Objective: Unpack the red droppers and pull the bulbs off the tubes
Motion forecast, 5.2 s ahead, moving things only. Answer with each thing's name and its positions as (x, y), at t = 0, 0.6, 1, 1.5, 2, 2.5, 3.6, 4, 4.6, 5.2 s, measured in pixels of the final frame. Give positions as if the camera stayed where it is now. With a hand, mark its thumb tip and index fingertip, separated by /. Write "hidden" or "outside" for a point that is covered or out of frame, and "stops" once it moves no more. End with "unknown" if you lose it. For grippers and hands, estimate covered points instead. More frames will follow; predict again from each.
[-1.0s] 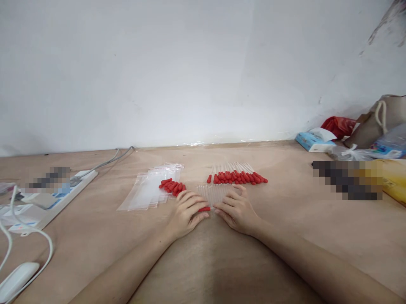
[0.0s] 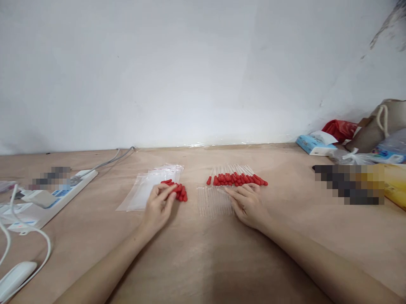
red rubber bulb: (173, 186) (165, 182) hidden hidden hidden hidden hidden hidden hidden hidden
clear dropper tube: (224, 192) (203, 199) hidden hidden hidden hidden hidden hidden hidden hidden
red rubber bulb: (209, 181) (209, 181) (209, 181) (210, 179) (192, 178) (205, 209) (203, 218) (170, 181) (168, 186) hidden
clear dropper tube: (211, 171) (211, 171) (211, 171) (212, 169) (197, 165) (215, 208) (212, 219) (216, 191) (193, 200) hidden
left hand: (173, 194)/(177, 187) (169, 182)/(169, 181) (179, 190)/(181, 186) (212, 183)/(205, 184) (193, 182)/(190, 184) (201, 211)/(201, 211) (201, 218)/(203, 222) (169, 188)/(173, 181) (173, 187)/(173, 182) (177, 190)/(179, 187)
right hand: (233, 197)/(225, 191) (206, 197)/(206, 199) (194, 212)/(203, 203) (215, 214)/(221, 213) (226, 200)/(225, 194) (218, 209)/(213, 205) (221, 217)/(211, 215) (226, 199)/(219, 193) (195, 199)/(194, 197) (188, 212)/(195, 200)

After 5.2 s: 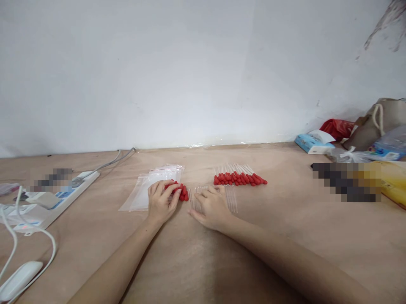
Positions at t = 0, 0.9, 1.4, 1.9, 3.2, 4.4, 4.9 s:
red rubber bulb: hidden (206, 173) (201, 204) (204, 212) (173, 187) hidden hidden
clear dropper tube: hidden (212, 165) (214, 204) (214, 211) (192, 200) hidden hidden
red rubber bulb: hidden (211, 179) (211, 179) (211, 179) (211, 179) (198, 176) (204, 209)
clear dropper tube: hidden (214, 170) (214, 170) (214, 170) (214, 170) (206, 165) (215, 209)
left hand: (179, 190)/(180, 186) (208, 176)/(205, 178) (198, 207)/(199, 205) (203, 210)/(203, 211) (177, 188)/(178, 185) (199, 178)/(196, 180) (200, 211)/(200, 210)
right hand: (190, 211)/(196, 199) (238, 199)/(236, 199) (218, 204)/(213, 199) (218, 211)/(220, 213) (194, 206)/(199, 205) (242, 197)/(238, 196) (221, 210)/(217, 203)

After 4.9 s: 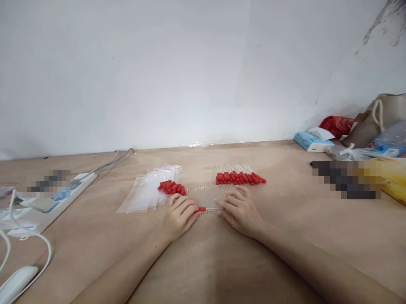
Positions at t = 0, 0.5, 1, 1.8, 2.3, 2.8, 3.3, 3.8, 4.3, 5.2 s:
red rubber bulb: (202, 209) (206, 220) (206, 221) (204, 221) (167, 175) (167, 183) hidden hidden hidden hidden
clear dropper tube: (213, 209) (214, 220) (214, 221) (214, 221) (207, 194) (187, 200) hidden hidden hidden hidden
red rubber bulb: hidden hidden hidden hidden hidden hidden hidden hidden (226, 174) (220, 206)
left hand: (198, 211)/(198, 211) (203, 219)/(204, 219) (202, 220)/(203, 221) (196, 218)/(197, 222) (166, 180)/(168, 172) (175, 186)/(172, 185) (175, 192)/(174, 179) (195, 222)/(201, 202) (189, 215)/(197, 200) (205, 206)/(208, 205)
right hand: (219, 211)/(215, 203) (218, 219)/(217, 220) (220, 220)/(217, 219) (226, 219)/(219, 219) (215, 200)/(209, 197) (188, 206)/(192, 206) (187, 207)/(194, 199) (232, 181)/(231, 175) (230, 174)/(227, 173) (222, 209)/(220, 205)

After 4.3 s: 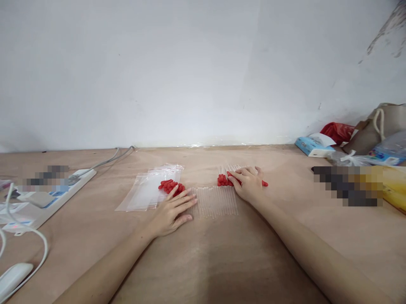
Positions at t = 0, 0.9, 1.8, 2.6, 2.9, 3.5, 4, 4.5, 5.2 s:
red rubber bulb: (230, 176) (224, 208) (251, 189) (245, 193) stops
clear dropper tube: hidden (212, 207) (191, 189) (192, 201) hidden hidden hidden hidden hidden
red rubber bulb: hidden hidden hidden hidden (241, 177) (232, 197) (224, 213) (235, 208) (250, 192)
clear dropper tube: hidden hidden hidden hidden hidden (216, 191) (214, 213) (203, 208) (190, 194)
left hand: (190, 216)/(199, 201) (207, 207)/(210, 206) (185, 199)/(191, 190) (197, 209)/(197, 200) (198, 215)/(197, 200) (193, 202)/(196, 191) (206, 212)/(209, 211) (196, 210)/(200, 210) (188, 199)/(192, 197)
right hand: (233, 176)/(230, 175) (224, 211)/(223, 207) (250, 193)/(247, 188) (245, 184)/(248, 185) (237, 174)/(241, 178) (237, 197)/(233, 195) (225, 213)/(224, 212) (237, 209)/(236, 210) (248, 192)/(251, 195)

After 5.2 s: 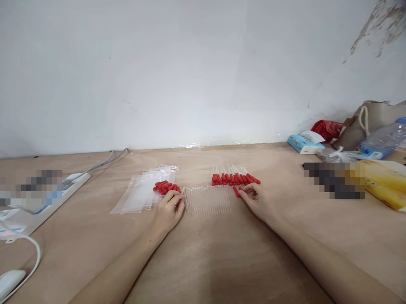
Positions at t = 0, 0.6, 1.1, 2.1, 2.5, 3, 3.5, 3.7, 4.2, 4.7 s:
red rubber bulb: hidden hidden (231, 180) (219, 211) (218, 216) (240, 198) (247, 189) (245, 190) stops
clear dropper tube: hidden hidden hidden (206, 209) (208, 215) (194, 205) (187, 196) (188, 202) hidden hidden
left hand: (182, 199)/(186, 198) (193, 216)/(191, 198) (188, 218)/(191, 202) (197, 208)/(203, 200) (201, 213)/(204, 213) (183, 209)/(191, 202) (185, 199)/(189, 194) (191, 202)/(193, 201) (208, 192)/(202, 190) (205, 188)/(202, 191)
right hand: (241, 191)/(244, 193) (241, 188)/(243, 192) (232, 181)/(232, 181) (227, 211)/(219, 207) (219, 217)/(218, 215) (241, 202)/(236, 198) (248, 192)/(250, 191) (246, 192)/(247, 192) (249, 188)/(250, 192) (246, 191)/(246, 190)

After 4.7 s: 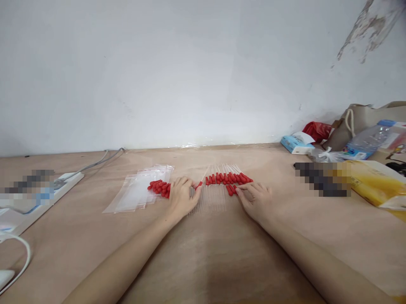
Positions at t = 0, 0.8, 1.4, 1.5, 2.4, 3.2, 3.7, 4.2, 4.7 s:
red rubber bulb: (199, 185) (199, 222) (166, 187) (167, 189) hidden hidden hidden hidden hidden
clear dropper tube: (206, 173) (209, 222) (222, 190) (221, 191) hidden hidden hidden hidden hidden
red rubber bulb: hidden hidden hidden hidden (210, 179) (202, 183) (202, 212) (191, 213) (174, 190)
clear dropper tube: hidden hidden hidden hidden hidden (214, 176) (211, 212) (219, 211) (245, 188)
left hand: (199, 187)/(196, 190) (194, 220)/(193, 222) (169, 189)/(171, 185) (170, 190)/(172, 187) (217, 181)/(212, 179) (202, 185)/(202, 186) (201, 214)/(205, 210) (193, 216)/(195, 219) (173, 195)/(176, 187)
right hand: (239, 190)/(238, 189) (221, 218)/(220, 220) (226, 193)/(221, 188) (225, 194)/(221, 189) (231, 193)/(229, 194) (233, 192)/(231, 185) (218, 211)/(214, 210) (229, 211)/(224, 211) (250, 188)/(248, 187)

